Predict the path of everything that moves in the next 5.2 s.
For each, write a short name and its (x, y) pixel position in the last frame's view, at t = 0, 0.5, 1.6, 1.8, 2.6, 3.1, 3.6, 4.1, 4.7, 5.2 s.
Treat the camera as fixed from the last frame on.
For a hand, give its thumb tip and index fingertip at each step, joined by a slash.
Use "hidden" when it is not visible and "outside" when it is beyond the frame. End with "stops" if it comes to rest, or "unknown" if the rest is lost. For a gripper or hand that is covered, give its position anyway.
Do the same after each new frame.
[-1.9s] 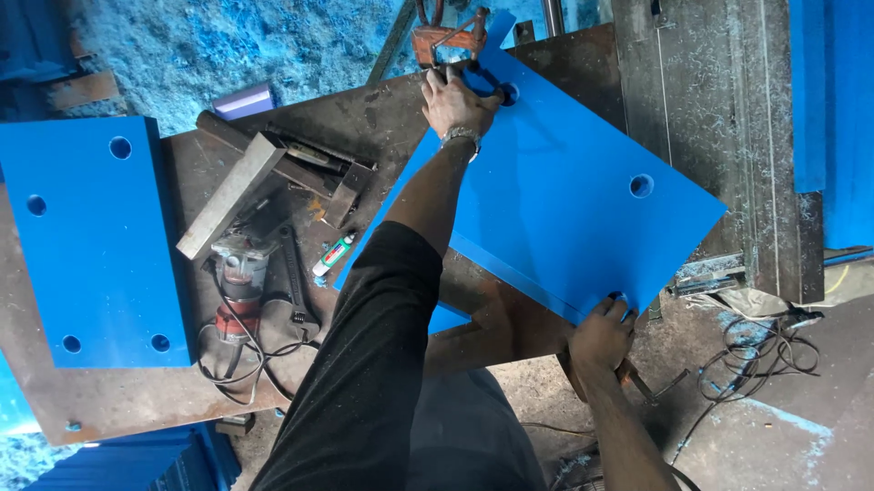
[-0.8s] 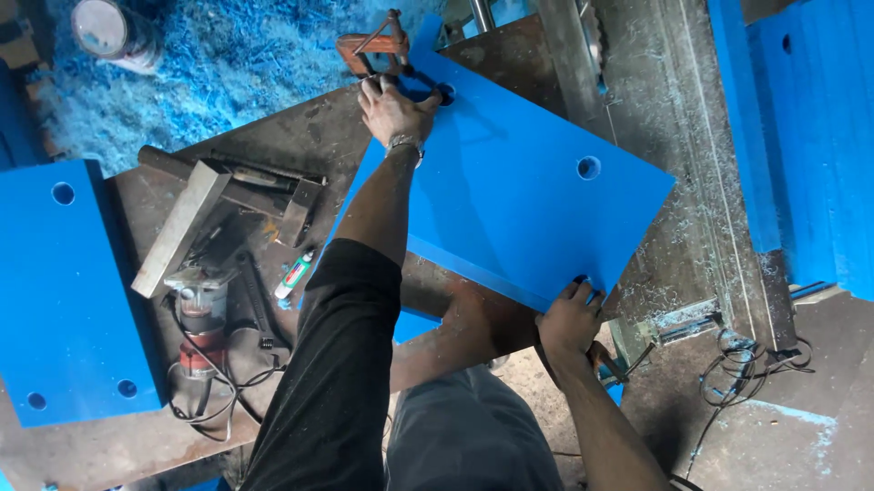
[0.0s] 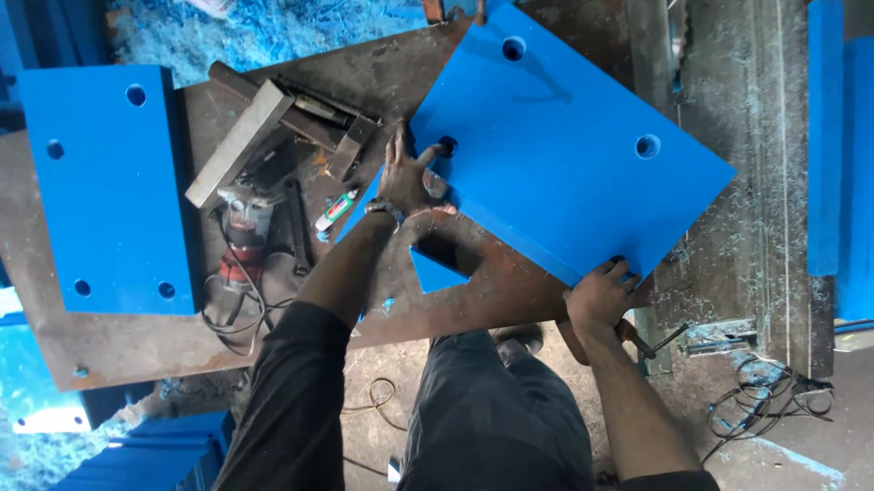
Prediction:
blue plastic plate with four holes: (563, 147) (564, 143) (648, 188) stops
left hand: (452, 211)/(443, 144) (446, 214)/(439, 143) outside/(811, 480) (793, 476)/(791, 455) outside outside outside outside outside outside/(663, 487)
right hand: (565, 294)/(614, 262) (565, 292)/(616, 262) (659, 448)/(669, 417) (699, 446)/(709, 417) (853, 375)/(848, 358) outside outside outside outside outside

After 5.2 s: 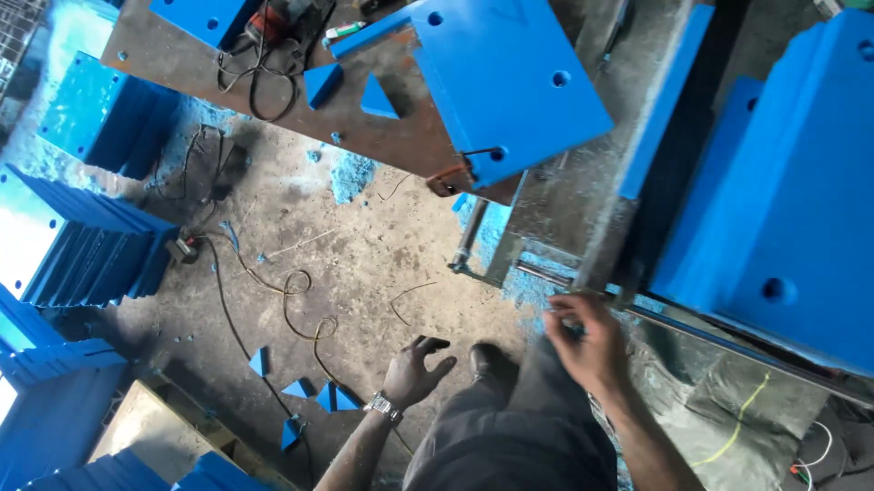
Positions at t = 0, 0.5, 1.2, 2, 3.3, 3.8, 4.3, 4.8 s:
blue plastic plate with four holes: (512, 75) (512, 75) (517, 34) (515, 11) (496, 5) (490, 4) (491, 2) (498, 2)
rusty metal sliding table: (335, 68) (335, 68) (335, 68) outside outside outside outside outside
left hand: (456, 361)/(448, 345) (385, 241)/(380, 230) (426, 76)/(434, 33) (449, 79)/(463, 39) (427, 82)/(446, 40) (428, 69)/(442, 27) stops
right hand: (549, 315)/(556, 301) (413, 224)/(427, 215) (481, 157)/(518, 133) (482, 152)/(517, 126) (474, 144)/(504, 114) (468, 146)/(495, 114) stops

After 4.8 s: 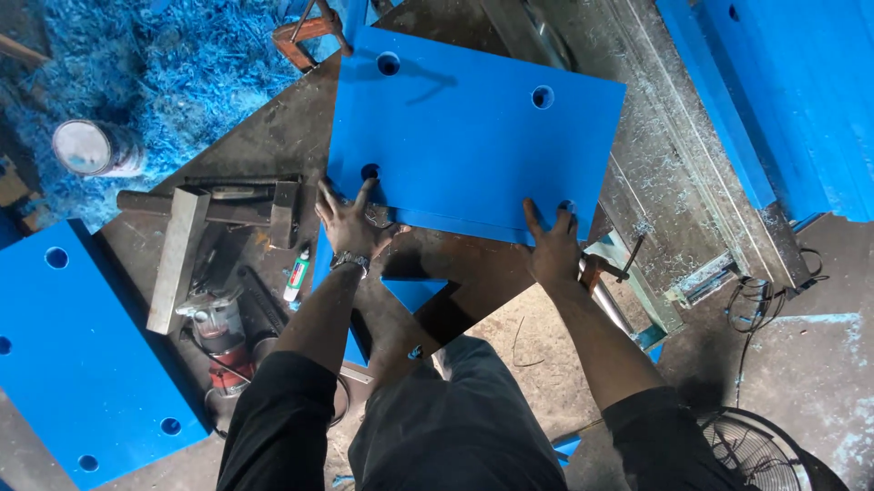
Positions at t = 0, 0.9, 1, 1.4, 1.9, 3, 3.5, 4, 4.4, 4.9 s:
blue plastic plate with four holes: (475, 136) (469, 135) (470, 136) (467, 135) (463, 131) (444, 114) (434, 82) (457, 42) stops
rusty metal sliding table: (280, 286) (274, 284) (275, 285) (274, 280) (273, 280) (265, 268) (258, 254) (296, 222) stops
long blue plastic bar: (714, 98) (714, 98) (714, 98) (714, 98) (714, 98) (714, 98) (714, 98) (769, 223) (807, 254) (807, 439)
left hand: (411, 229)/(373, 176) (408, 233)/(364, 181) (407, 232)/(364, 179) (404, 230)/(364, 173) (402, 226)/(359, 172) (387, 212)/(343, 155) (376, 190)/(331, 131) (438, 326)/(416, 296) (498, 415)/(495, 397) (752, 416)/(755, 398)
right hand: (518, 248)/(527, 200) (510, 247)/(520, 201) (510, 248)/(519, 202) (507, 248)/(517, 202) (507, 242)/(517, 196) (496, 221)/(503, 172) (484, 273)/(488, 255) (749, 270)/(797, 255) (770, 303)/(803, 302) (715, 448)/(703, 445)

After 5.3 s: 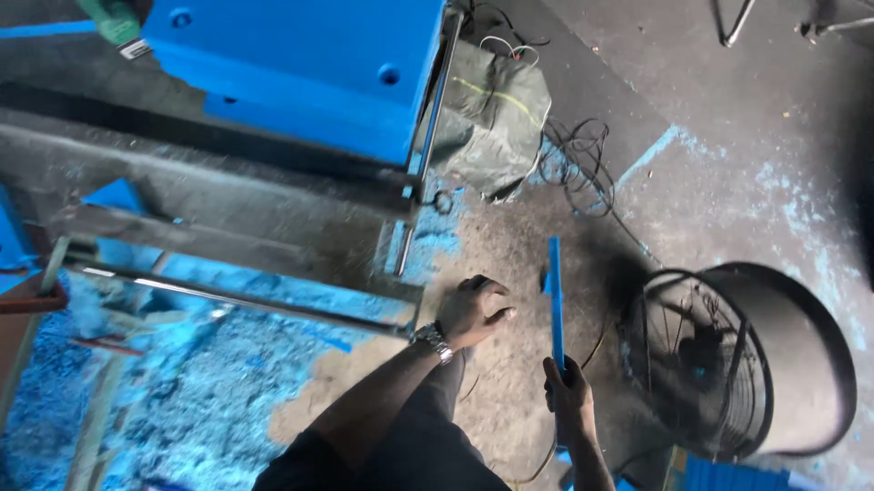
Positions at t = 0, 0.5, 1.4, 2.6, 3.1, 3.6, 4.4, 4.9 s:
long blue plastic bar: (557, 327) (530, 36) outside stops
left hand: (515, 311)/(506, 291) (506, 82)/(503, 85) outside outside (563, 129)/(545, 147) (560, 232)/(564, 238) (589, 235)/(590, 236) (586, 233)/(586, 234)
right hand: (551, 359)/(548, 368) (552, 154)/(549, 128) (385, 22)/(380, 35) outside/(453, 1) unknown

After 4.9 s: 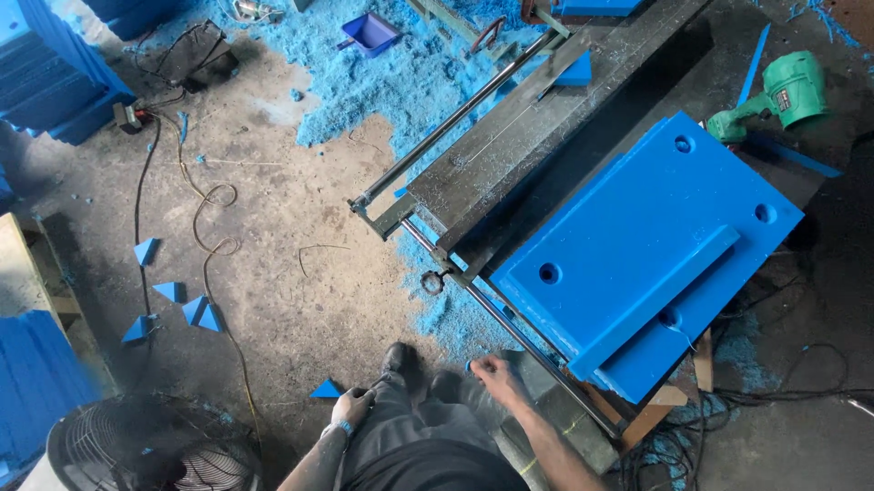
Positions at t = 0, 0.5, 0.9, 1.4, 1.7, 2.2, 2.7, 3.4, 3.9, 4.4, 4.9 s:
rusty metal sliding table: outside outside outside outside outside outside outside outside outside outside (445, 0)
blue triangular offcut: (576, 72) (576, 72) (576, 72) (576, 72) (576, 72) (576, 72) (576, 72) (576, 72) (551, 179) (559, 179) (463, 117)
left hand: (375, 390)/(371, 395) (379, 370)/(375, 369) (330, 315)/(326, 315) (250, 213)/(251, 218) (264, 173)/(267, 179) (294, 91)/(297, 99) (353, 47)/(355, 52) (460, 81)/(459, 88) (463, 99)/(460, 105) (459, 106)/(456, 113) (450, 89)/(445, 102)
right hand: (471, 363)/(475, 369) (447, 372)/(454, 376) (372, 324)/(385, 327) (285, 207)/(295, 213) (278, 164)/(286, 172) (302, 81)/(309, 92) (335, 55)/(336, 66) (515, 139)/(515, 147) (557, 187)/(564, 200) (550, 177)/(561, 190) (474, 123)/(471, 138)

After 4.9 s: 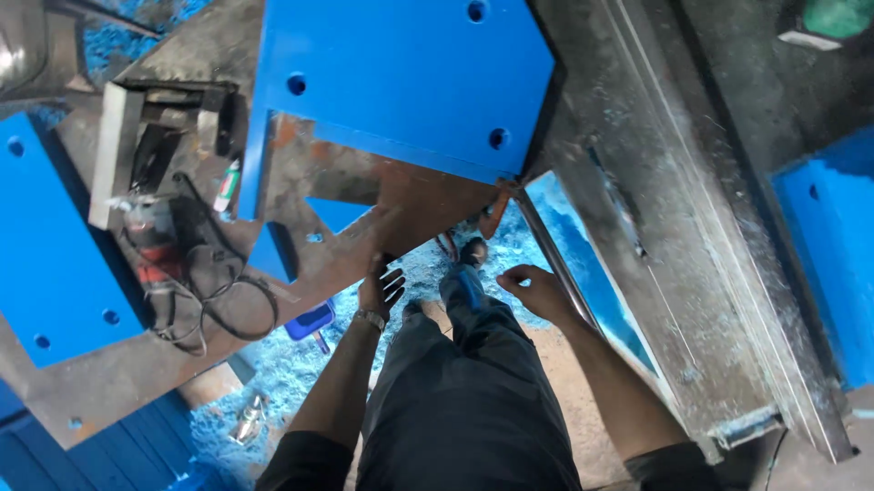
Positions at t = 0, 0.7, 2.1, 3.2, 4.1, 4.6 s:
blue plastic plate with four holes: (407, 65) (407, 65) (407, 65) (477, 303) (490, 313) (513, 286)
rusty metal sliding table: (212, 205) (202, 211) (243, 309) (265, 465) (259, 446) (259, 446)
left hand: (384, 257)/(395, 264) (326, 280)/(336, 279) (373, 384)/(397, 390) (416, 367)/(402, 345) (380, 334)/(356, 310) (360, 320)/(360, 299)
right hand: (498, 284)/(504, 284) (478, 237)/(496, 241) (525, 389)/(536, 391) outside (565, 425)/(599, 419) (631, 394)/(669, 367)

